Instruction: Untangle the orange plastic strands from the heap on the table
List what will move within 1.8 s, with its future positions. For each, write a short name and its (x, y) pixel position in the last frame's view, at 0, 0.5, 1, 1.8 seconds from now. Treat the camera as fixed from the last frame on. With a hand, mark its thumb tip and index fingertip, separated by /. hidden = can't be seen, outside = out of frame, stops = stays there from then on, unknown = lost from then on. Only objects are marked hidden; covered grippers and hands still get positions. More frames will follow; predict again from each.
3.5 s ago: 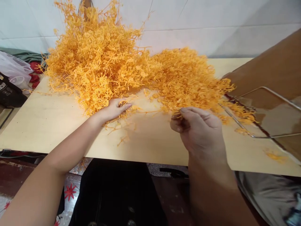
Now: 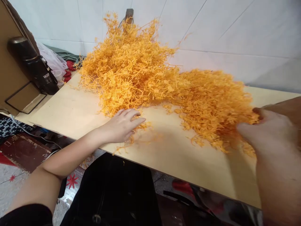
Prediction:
orange plastic strand: hidden (122, 106) (106, 113) (118, 124)
left hand: (133, 131)/(144, 122) (124, 105)/(120, 107) (98, 110)/(96, 108) (118, 124)/(116, 122)
right hand: (237, 116)/(239, 117) (156, 109)/(154, 106) (122, 115)/(126, 106) (118, 110)/(115, 118)

